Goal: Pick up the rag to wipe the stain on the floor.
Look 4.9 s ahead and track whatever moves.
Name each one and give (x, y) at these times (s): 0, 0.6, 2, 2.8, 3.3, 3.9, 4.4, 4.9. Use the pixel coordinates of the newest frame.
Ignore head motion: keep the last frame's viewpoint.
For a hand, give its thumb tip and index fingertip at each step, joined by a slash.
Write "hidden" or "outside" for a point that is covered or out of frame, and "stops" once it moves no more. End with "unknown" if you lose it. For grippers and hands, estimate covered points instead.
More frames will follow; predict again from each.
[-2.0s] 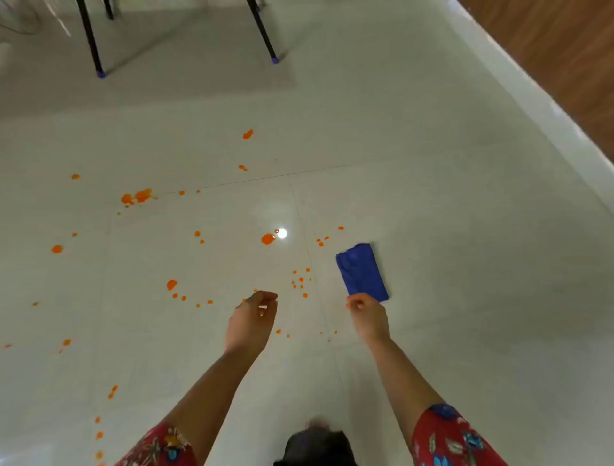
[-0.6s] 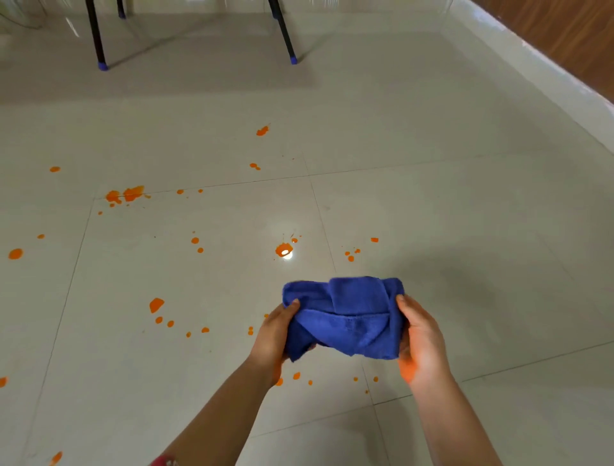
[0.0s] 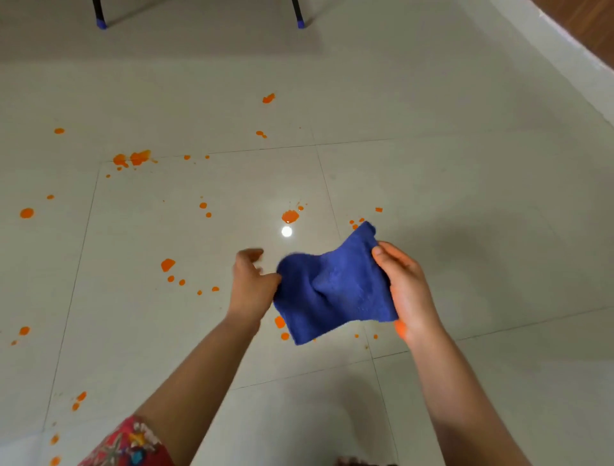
blue cloth rag: (334, 288) (354, 289) (389, 369) (330, 360) (303, 337) (342, 293) (353, 283) (385, 253)
left hand: (278, 277)/(269, 254) (316, 252)/(319, 248) (292, 326)/(277, 293) (236, 336)/(222, 310) (211, 324)/(204, 301) (210, 327)/(208, 307) (235, 308)/(229, 287) (277, 254)/(246, 228)
right hand: (370, 250)/(357, 249) (368, 289)/(363, 282) (374, 366)/(385, 340) (314, 370)/(304, 341) (289, 346)/(276, 321) (326, 294)/(323, 270) (336, 280)/(338, 260) (370, 246)/(381, 231)

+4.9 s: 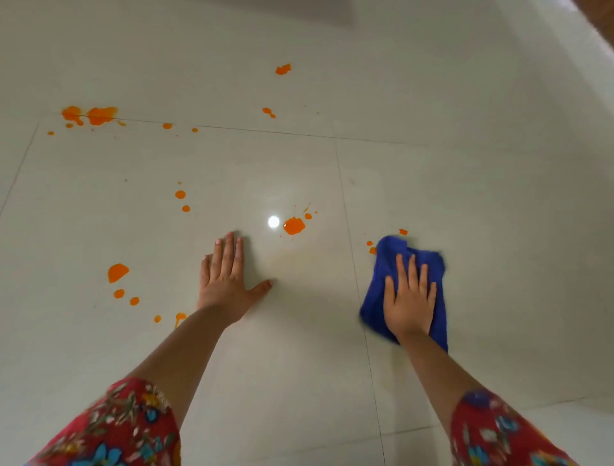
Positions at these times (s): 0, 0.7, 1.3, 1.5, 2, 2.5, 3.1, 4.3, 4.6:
blue cloth rag: (408, 291) (350, 222) (338, 240) (385, 196) (377, 223) (361, 219) (321, 232) (295, 331) (355, 265)
left hand: (271, 277)/(234, 235) (278, 289)/(236, 241) (277, 287)/(235, 234) (276, 288)/(236, 235) (277, 287)/(235, 234) (273, 315)/(235, 234) (274, 315)/(235, 233) (230, 325)/(199, 259) (229, 324)/(198, 259)
right hand: (389, 279)/(402, 260) (332, 214)/(339, 195) (320, 236)/(319, 215) (369, 187)/(379, 173) (356, 210)/(367, 193) (342, 207)/(353, 192) (302, 225)/(309, 205) (265, 336)/(266, 301) (336, 254)/(351, 235)

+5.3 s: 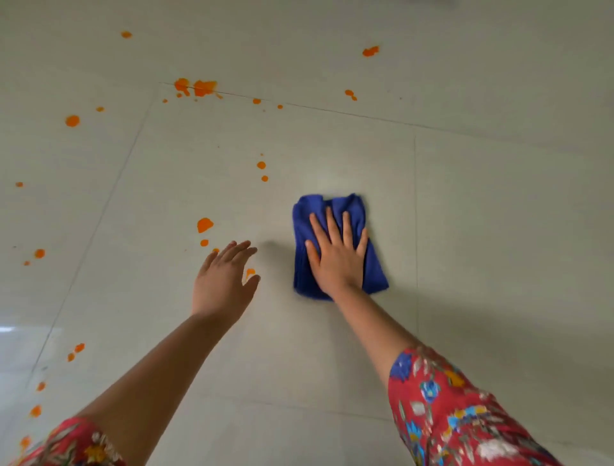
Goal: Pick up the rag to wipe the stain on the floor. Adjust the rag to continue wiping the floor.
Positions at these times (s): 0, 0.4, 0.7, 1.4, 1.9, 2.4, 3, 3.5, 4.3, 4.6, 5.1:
blue cloth rag: (336, 247) (331, 271) (334, 266) (319, 300) (302, 298) (311, 330) (286, 341) (289, 285) (319, 216) (306, 292) (288, 241)
left hand: (258, 271)/(255, 241) (248, 296)/(257, 279) (280, 281)/(299, 251) (309, 224)/(327, 236) (267, 253)/(259, 246) (324, 318)/(313, 319) (272, 315)/(276, 349) (246, 252)/(248, 251) (246, 182)/(268, 169) (220, 301)/(231, 266) (173, 299)/(153, 245)
right hand: (310, 243)/(317, 218) (306, 309)/(300, 305) (337, 288)/(329, 287) (375, 277)/(348, 276) (351, 298)/(352, 315) (359, 301)/(344, 309) (356, 301)/(324, 297) (340, 272)/(328, 286) (364, 224)/(360, 214) (306, 318)/(314, 290) (258, 232)/(273, 209)

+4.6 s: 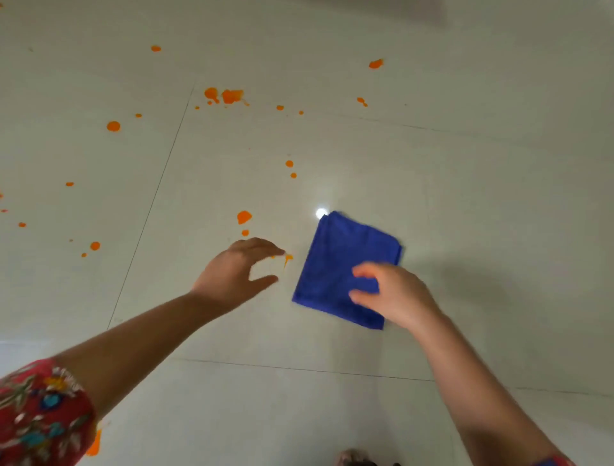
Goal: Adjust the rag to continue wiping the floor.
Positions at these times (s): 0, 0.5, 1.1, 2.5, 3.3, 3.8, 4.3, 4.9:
blue cloth rag: (347, 269) (320, 229) (252, 243) (213, 409) (115, 335) (149, 281) (145, 252) (103, 291)
left hand: (276, 278)/(284, 247) (221, 284)/(200, 236) (214, 290)/(198, 235) (26, 388)/(34, 350) outside (7, 346)/outside (33, 328)/(13, 285) (29, 328)/(33, 285)
right hand: (350, 290)/(352, 268) (294, 222)/(304, 202) (229, 247)/(227, 224) (192, 426)/(179, 389) (89, 353)/(86, 321) (120, 290)/(129, 261) (109, 258)/(126, 230) (74, 311)/(63, 281)

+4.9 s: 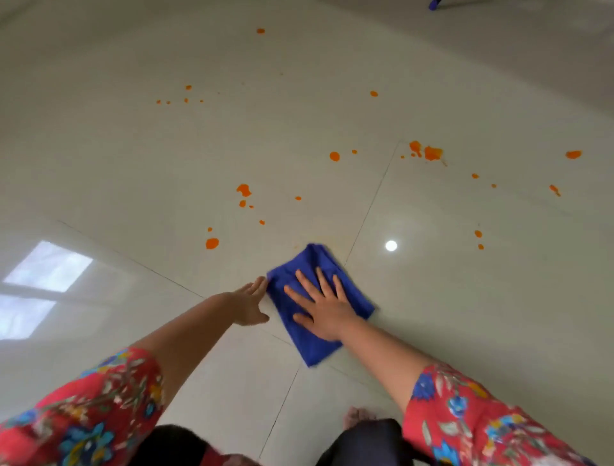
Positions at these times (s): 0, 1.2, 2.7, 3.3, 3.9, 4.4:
blue cloth rag: (318, 303) (281, 275) (266, 243) (252, 223) (368, 215) (415, 237)
left hand: (265, 315)/(264, 277) (247, 291)/(180, 254) (240, 298)/(180, 254) (241, 301)/(185, 254) (310, 252)/(296, 218) (325, 251)/(312, 221)
right hand: (294, 312)/(289, 282) (262, 285)/(254, 259) (245, 252)/(243, 229) (235, 230)/(230, 211) (350, 215)/(358, 197) (398, 233)/(407, 219)

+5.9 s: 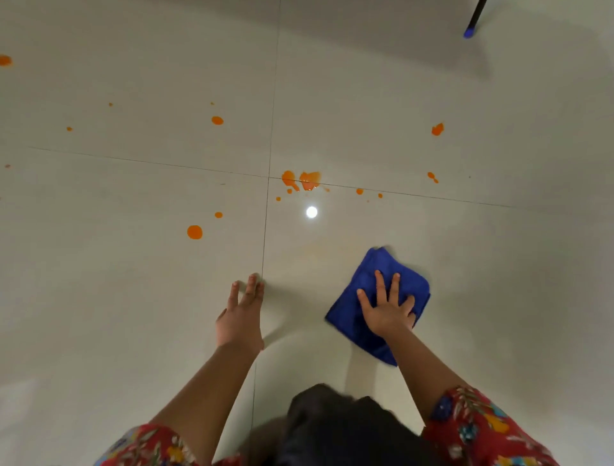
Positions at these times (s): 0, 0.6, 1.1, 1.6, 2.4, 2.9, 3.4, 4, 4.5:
blue cloth rag: (380, 306) (388, 255) (370, 236) (364, 228) (379, 201) (375, 200) (359, 218) (325, 202) (304, 191)
left hand: (261, 338)/(260, 276) (290, 291)/(275, 242) (299, 276)/(279, 229) (309, 252)/(274, 198) (308, 253)/(276, 198) (307, 252)/(276, 199) (253, 258)/(232, 222) (193, 262)/(157, 237) (204, 266)/(155, 236)
right hand: (357, 289)/(378, 271) (369, 242)/(382, 229) (353, 226)/(363, 210) (347, 220)/(355, 201) (364, 191)/(374, 177) (360, 191)/(369, 176) (343, 208)/(351, 193) (306, 195)/(315, 178) (284, 185)/(291, 167)

